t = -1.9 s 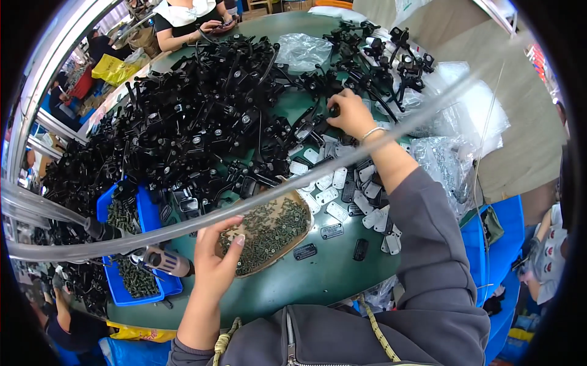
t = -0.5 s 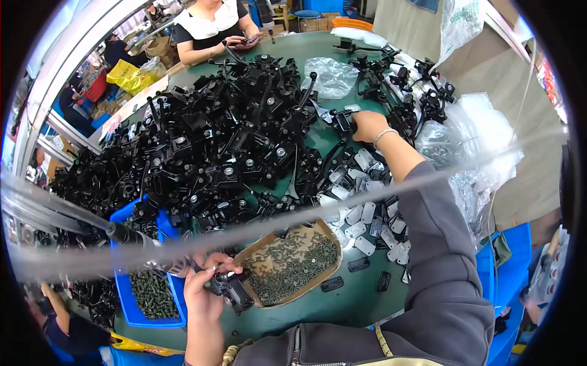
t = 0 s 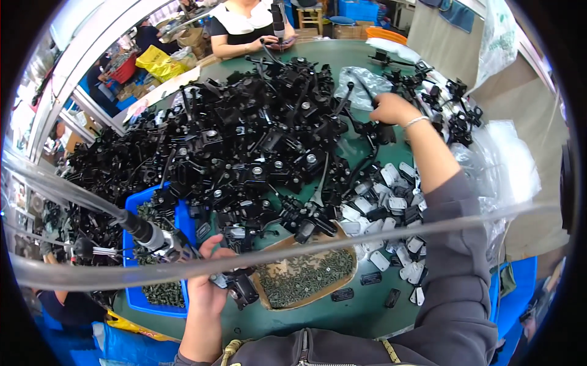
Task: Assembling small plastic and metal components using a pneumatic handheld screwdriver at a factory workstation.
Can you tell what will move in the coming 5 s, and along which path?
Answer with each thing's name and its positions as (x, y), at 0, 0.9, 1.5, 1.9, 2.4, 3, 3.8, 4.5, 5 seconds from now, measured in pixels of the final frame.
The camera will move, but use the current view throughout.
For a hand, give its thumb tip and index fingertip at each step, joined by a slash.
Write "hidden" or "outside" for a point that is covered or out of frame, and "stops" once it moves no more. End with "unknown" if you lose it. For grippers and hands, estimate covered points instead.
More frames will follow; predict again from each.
black brake lever assembly: (238, 285) (233, 282) (242, 292) (240, 322) (251, 313) (234, 308) (231, 304) stops
black brake lever assembly: hidden hidden hidden hidden (348, 297) (310, 284) (296, 292) (296, 316) (298, 319)
black brake lever assembly: hidden hidden hidden hidden hidden hidden (323, 328) (316, 339) (312, 341)
black brake assembly with silver lever: hidden hidden hidden hidden (361, 325) (345, 302) (345, 302) (345, 302) (359, 282)
left hand: (214, 264)/(216, 238) (205, 265)/(214, 246) (209, 265)/(223, 254) (232, 308)/(239, 294) (272, 316)/(274, 312) (275, 334)/(274, 320) (276, 309)/(279, 300) (274, 323)/(283, 321) (279, 331)/(284, 323)
right hand: (370, 118)/(374, 111) (380, 146)/(390, 153) (315, 123)/(322, 133) (395, 119)/(394, 151) (322, 342)/(313, 336) (297, 329)/(279, 317) (339, 318)/(349, 295) (334, 328)/(335, 322) (361, 286)/(367, 274)

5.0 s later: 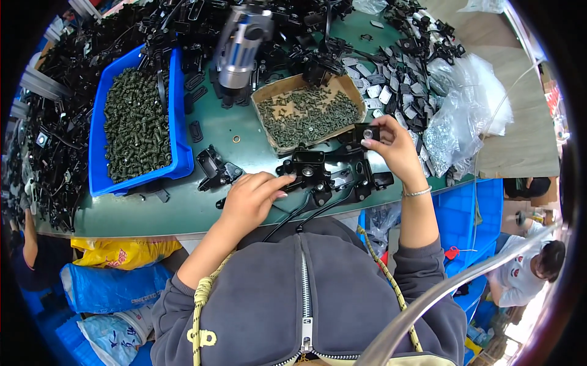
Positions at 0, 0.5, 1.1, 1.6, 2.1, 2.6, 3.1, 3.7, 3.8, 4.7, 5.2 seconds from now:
black brake lever assembly: (217, 170) (217, 170) (229, 179) (226, 188) stops
black brake lever assembly: (307, 172) (300, 185) (289, 186) (298, 183) (301, 179) stops
black brake assembly with silver lever: (366, 136) (365, 150) stops
black rubber gasket: hidden hidden hidden hidden hidden hidden hidden hidden (218, 120) (242, 219) (226, 194)
reservoir cover plate: hidden hidden hidden hidden hidden hidden hidden (380, 146) (353, 158) (241, 216) (223, 192)
left hand: (282, 194)/(291, 179) (256, 206)/(271, 194) (209, 175)/(232, 159) (198, 188)/(222, 176) (227, 182)/(251, 164) (279, 136)/(283, 129) (161, 124)/(166, 113) (206, 102)/(205, 104) (210, 119)/(209, 122) (226, 221)/(231, 208) (221, 197)/(217, 180)
right hand: (365, 146)/(371, 133) (377, 169)/(376, 154) (301, 197)/(292, 176) (311, 186)/(307, 165) (343, 117)/(337, 99) (342, 115)/(331, 100) (390, 127)/(392, 113) (392, 147)/(387, 137) (364, 161)/(357, 150) (241, 225)/(240, 207) (228, 195)/(230, 187)

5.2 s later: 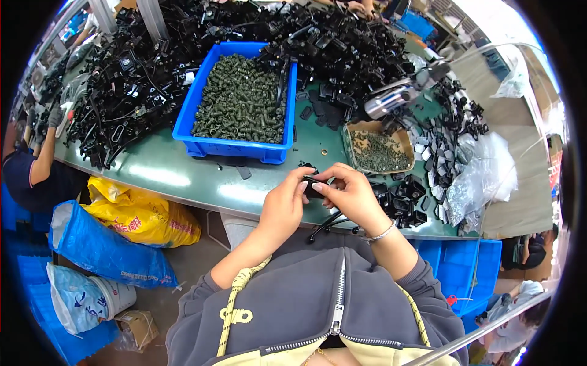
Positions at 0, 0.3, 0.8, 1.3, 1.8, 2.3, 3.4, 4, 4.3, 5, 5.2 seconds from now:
black rubber gasket: (313, 187) (310, 172) hidden hidden hidden hidden hidden hidden hidden hidden hidden
reservoir cover plate: (314, 183) (310, 169) (310, 167) (307, 173) stops
black rubber gasket: hidden hidden hidden hidden hidden hidden (315, 154) (338, 176) (355, 172) (377, 201) (378, 195)
reservoir cover plate: hidden hidden hidden hidden hidden hidden hidden (418, 151) (418, 153) (389, 191) (387, 187)
left hand: (308, 187)/(308, 173) (302, 170)/(301, 154) (307, 165)/(307, 149) (302, 163)/(300, 146) (287, 142)/(290, 133) (307, 113)/(314, 103) (315, 160)/(319, 151) (335, 174)/(337, 163) (350, 173)/(348, 164) (369, 198)/(368, 190) (352, 176)/(354, 165)
right hand: (315, 187)/(317, 182) (314, 166)/(316, 164) (315, 162)/(319, 154) (370, 168)/(375, 152) (437, 170)/(438, 163) (423, 156)/(425, 142) (413, 148)/(416, 136) (415, 165)/(420, 154) (415, 163)/(418, 155) (381, 202)/(377, 189) (384, 192)/(380, 185)

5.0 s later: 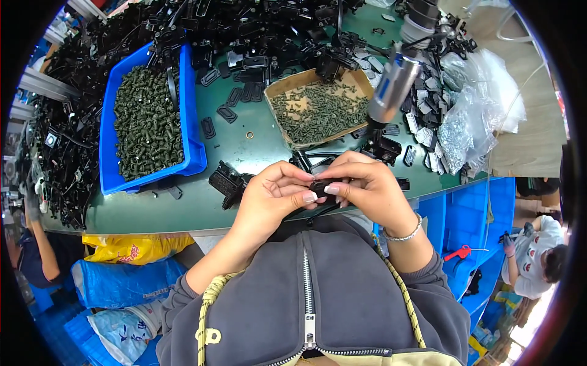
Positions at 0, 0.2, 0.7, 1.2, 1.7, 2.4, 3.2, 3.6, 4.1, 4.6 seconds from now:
black rubber gasket: (323, 189) (331, 173) hidden hidden hidden hidden hidden hidden hidden hidden
reservoir cover plate: (324, 186) (331, 169) (327, 169) (331, 166) stops
black rubber gasket: hidden hidden (230, 107) (237, 112) (330, 188) (353, 182) hidden hidden hidden hidden
reservoir cover plate: hidden hidden (405, 86) (401, 89) (352, 178) (360, 178) (369, 174) stops
black rubber gasket: hidden hidden hidden hidden hidden hidden (225, 100) (226, 91) (332, 198) (363, 175)
reservoir cover plate: hidden hidden hidden hidden hidden hidden (419, 121) (409, 118) (358, 190) (379, 170)
left hand: (309, 190)/(308, 177) (281, 166)/(280, 150) (221, 119)/(222, 104) (235, 126)/(227, 111) (315, 193)/(311, 184) (329, 194)/(337, 185) (225, 111)/(219, 94) (230, 103)/(223, 92) (324, 195)/(331, 194) (351, 197)/(361, 173)
right hand: (330, 189)/(320, 173) (338, 167)/(332, 158) (326, 161)/(322, 150) (399, 89)/(401, 78) (357, 181)/(357, 167) (357, 185)/(351, 176) (369, 173)/(372, 166) (412, 123)/(417, 117) (355, 199)/(346, 187) (386, 175)/(383, 163)

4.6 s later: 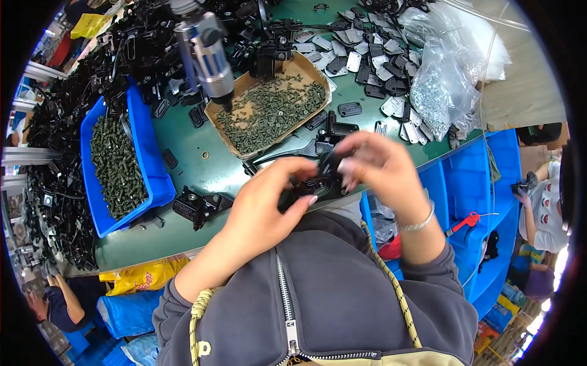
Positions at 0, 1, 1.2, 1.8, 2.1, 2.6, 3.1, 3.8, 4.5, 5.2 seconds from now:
black rubber gasket: (328, 167) (348, 131) (345, 131) (347, 130) (345, 129) (348, 129) (338, 136) (345, 130) stops
reservoir cover plate: (329, 164) (348, 128) (346, 128) (348, 127) (345, 126) (349, 126) (351, 122) (354, 116) stops
black rubber gasket: hidden hidden hidden hidden (198, 114) (193, 120) (169, 127) (258, 179) (283, 174) (371, 174)
reservoir cover plate: hidden hidden hidden hidden hidden hidden hidden (395, 110) (282, 169) (373, 169)
left hand: (307, 199)/(309, 172) (316, 189)/(320, 177) (317, 191)/(319, 180) (173, 118)/(169, 116) (196, 127)/(193, 109) (197, 131)/(189, 114) (183, 129)/(175, 119) (247, 183)/(250, 174) (276, 181)/(264, 157) (333, 155)/(334, 138)
right hand: (343, 167)/(338, 153) (353, 128)/(351, 120) (353, 133)/(349, 119) (351, 130)/(348, 117) (347, 132)/(342, 118) (342, 142)/(341, 120) (337, 145)/(329, 125) (394, 107)/(398, 98) (302, 183)/(304, 177) (375, 167)/(373, 163)

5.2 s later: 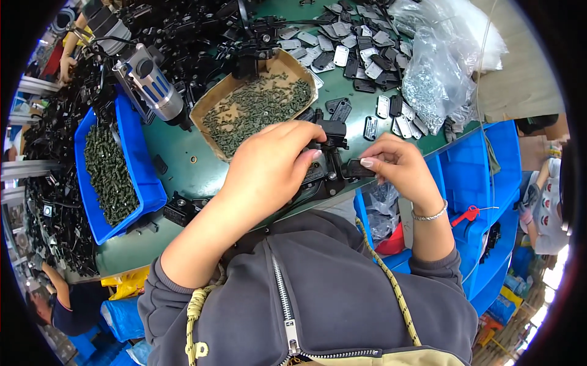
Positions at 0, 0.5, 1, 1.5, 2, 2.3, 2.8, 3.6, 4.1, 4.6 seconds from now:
reservoir cover plate: (341, 112) (341, 112) (346, 101) (330, 134) (336, 131) stops
left hand: (317, 155)/(317, 137) (306, 189)/(308, 176) (302, 192)/(304, 177) (317, 149)/(314, 122) (256, 130)/(249, 121) (265, 118)/(258, 113) (321, 138)/(316, 131) (327, 130)/(322, 125) (327, 129)/(326, 131) (325, 129)/(325, 132)
right hand: (365, 164)/(363, 160) (357, 128)/(352, 112) (351, 113)/(348, 100) (334, 133)/(338, 130) (277, 111)/(274, 101) (282, 96)/(283, 84) (346, 131)/(355, 128) (344, 124)/(345, 122) (344, 125)/(340, 126) (345, 124)/(341, 126)

